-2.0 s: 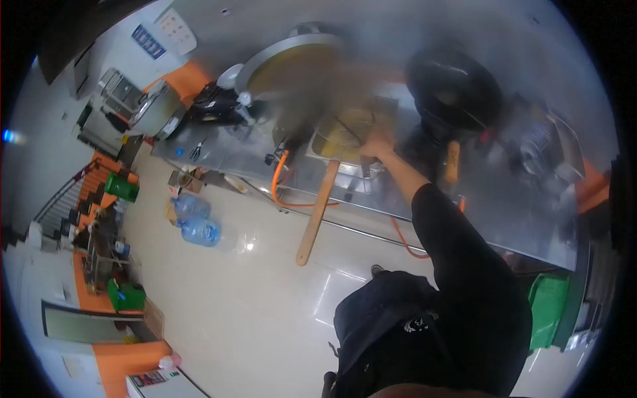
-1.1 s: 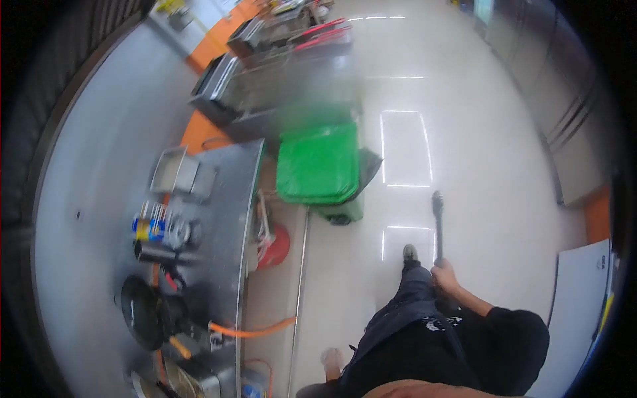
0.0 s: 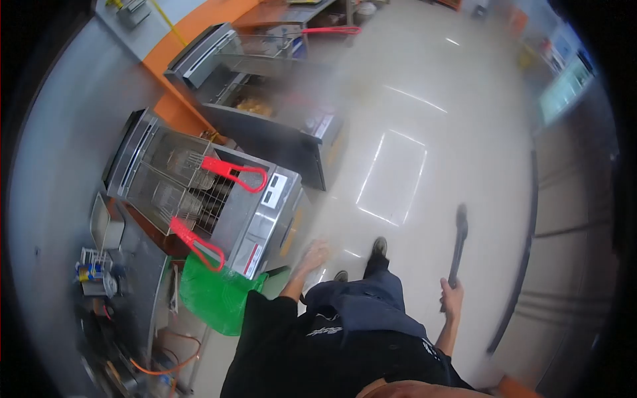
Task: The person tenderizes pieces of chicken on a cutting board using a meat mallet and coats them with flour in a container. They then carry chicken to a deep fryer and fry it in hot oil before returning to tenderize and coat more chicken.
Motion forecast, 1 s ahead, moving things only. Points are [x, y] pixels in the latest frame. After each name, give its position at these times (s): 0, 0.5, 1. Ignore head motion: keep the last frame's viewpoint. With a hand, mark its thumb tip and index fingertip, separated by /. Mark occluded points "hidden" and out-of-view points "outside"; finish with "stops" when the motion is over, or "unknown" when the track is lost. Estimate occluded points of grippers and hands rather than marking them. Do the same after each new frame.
black metal tongs: [458, 254] [324, 72] hidden
left hand: [325, 251]/[325, 242] [339, 313]/[336, 316] [334, 286]/[336, 286]
right hand: [442, 280]/[446, 278] [341, 84]/[346, 71] [254, 91]/[251, 89]

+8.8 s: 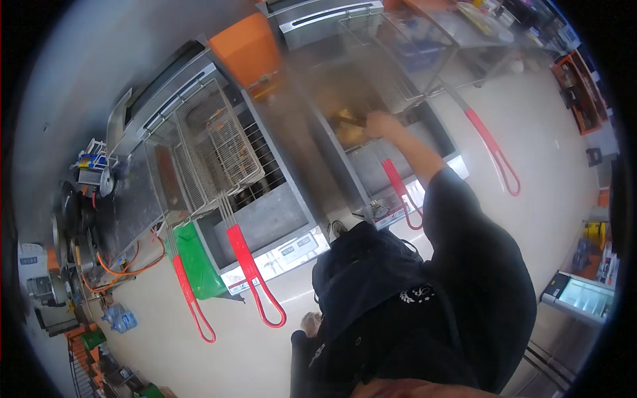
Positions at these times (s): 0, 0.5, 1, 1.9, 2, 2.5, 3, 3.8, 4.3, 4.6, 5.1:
black metal tongs: [354, 120] [367, 126] [372, 122] [366, 130] [371, 130] [373, 127] [368, 129] [368, 130] [370, 131] [371, 128] [378, 131]
right hand: [368, 133]/[372, 125] [364, 127]/[373, 132] [371, 124]/[381, 121] [371, 139]/[375, 127] [371, 131]/[375, 125] [379, 131]/[385, 124] [374, 125]/[384, 131] [377, 132]/[380, 126] [373, 133]/[384, 133] [375, 134]/[385, 130] [385, 140]/[394, 134]

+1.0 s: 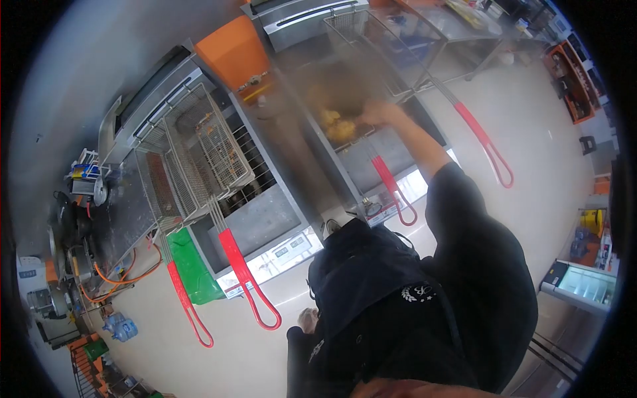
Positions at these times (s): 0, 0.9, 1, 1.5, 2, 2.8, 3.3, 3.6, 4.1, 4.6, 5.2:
black metal tongs: [360, 119] [354, 128] [359, 128] [361, 124] [357, 127] [357, 128] [359, 128] [360, 126] [367, 128] [375, 126] [360, 141]
right hand: [359, 121]/[369, 118] [360, 136]/[363, 124] [359, 129]/[364, 123] [367, 128]/[373, 121] [362, 123]/[373, 128] [365, 129]/[368, 124] [362, 130]/[373, 130] [363, 131]/[373, 127] [374, 137]/[383, 131] [383, 141]/[393, 125] [371, 136]/[380, 124]

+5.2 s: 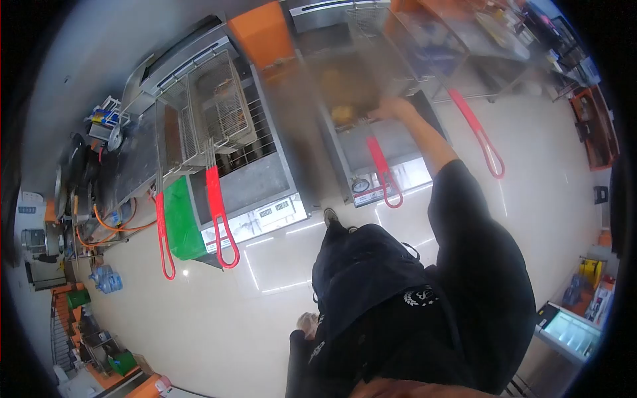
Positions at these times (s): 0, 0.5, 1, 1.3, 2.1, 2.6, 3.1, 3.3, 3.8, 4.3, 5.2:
black metal tongs: [360, 121] [352, 106] [360, 99] [351, 105] [360, 110] [377, 110] [381, 126] [379, 126] [379, 123] [108, 98] [65, 223]
left hand: [318, 314]/[315, 317] [311, 305]/[309, 308] [303, 294]/[302, 296] [302, 289]/[301, 291] [299, 290]/[297, 295] [301, 292]/[299, 296] [313, 309]/[311, 310] [326, 326]/[324, 327] [326, 339]/[325, 339] [230, 344]/[231, 345] [162, 321]/[166, 322]
right hand: [370, 118]/[383, 110] [357, 108]/[368, 111] [365, 108]/[371, 101] [361, 115]/[369, 108] [359, 109]/[378, 110] [382, 127]/[397, 119] [388, 140]/[400, 130] [385, 140]/[398, 128] [380, 135]/[394, 131] [118, 117]/[135, 98] [68, 226]/[71, 218]

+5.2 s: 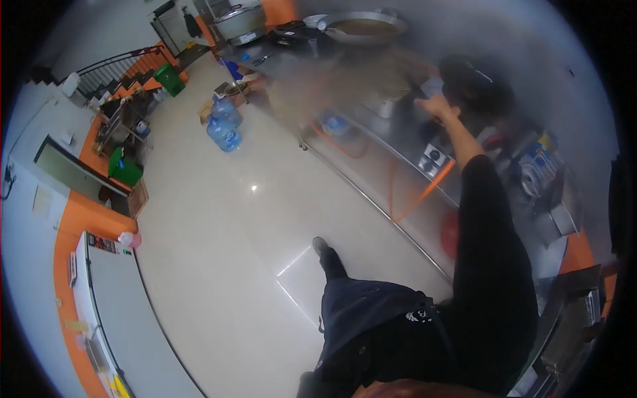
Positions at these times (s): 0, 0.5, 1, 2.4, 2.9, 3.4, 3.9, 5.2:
black metal tongs: [413, 88] [390, 80] hidden hidden hidden hidden hidden hidden
metal meat mallet: hidden hidden hidden hidden [120, 383] [120, 383] [121, 390] outside
left hand: [320, 354]/[319, 356] [252, 267]/[252, 265] [287, 277]/[287, 275] [128, 392]/[131, 389] outside outside outside outside
right hand: [417, 100]/[431, 106] [387, 95]/[402, 92] [392, 67]/[399, 62] [136, 386]/[137, 382] [131, 378]/[135, 379] [116, 391]/[117, 391] [116, 390]/[116, 390] outside

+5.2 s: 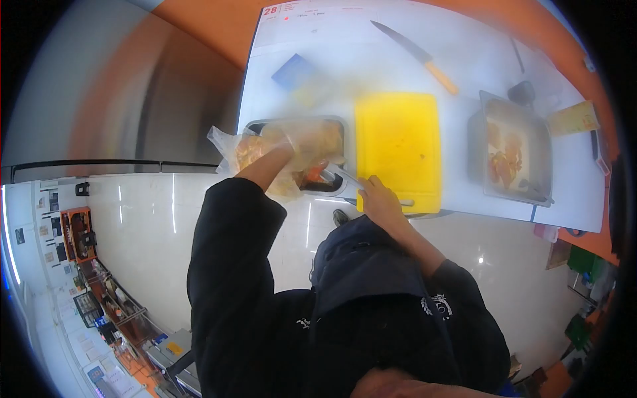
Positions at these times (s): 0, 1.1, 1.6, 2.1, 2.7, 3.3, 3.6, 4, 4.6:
metal meat mallet: [350, 178] [351, 171] [446, 170] [447, 172] [446, 180] [437, 160] [430, 162] [436, 157] [415, 143]
raw chicken piece: hidden [255, 153] [404, 132] [407, 135] [414, 140] [402, 151] stops
left hand: [334, 152]/[332, 142] [255, 145]/[255, 132] [404, 122]/[398, 117] [403, 129]/[393, 120] [424, 134]/[416, 126] [398, 146]/[388, 138] [397, 143]/[387, 139] [394, 142]/[388, 141] [386, 145]/[378, 136]
right hand: [361, 194]/[362, 182] [363, 185]/[360, 173] [454, 191]/[454, 183] [454, 188]/[453, 182] [459, 188]/[446, 190] [455, 174]/[445, 181] [447, 177]/[442, 186] [449, 172]/[445, 181] [428, 162]/[427, 171]

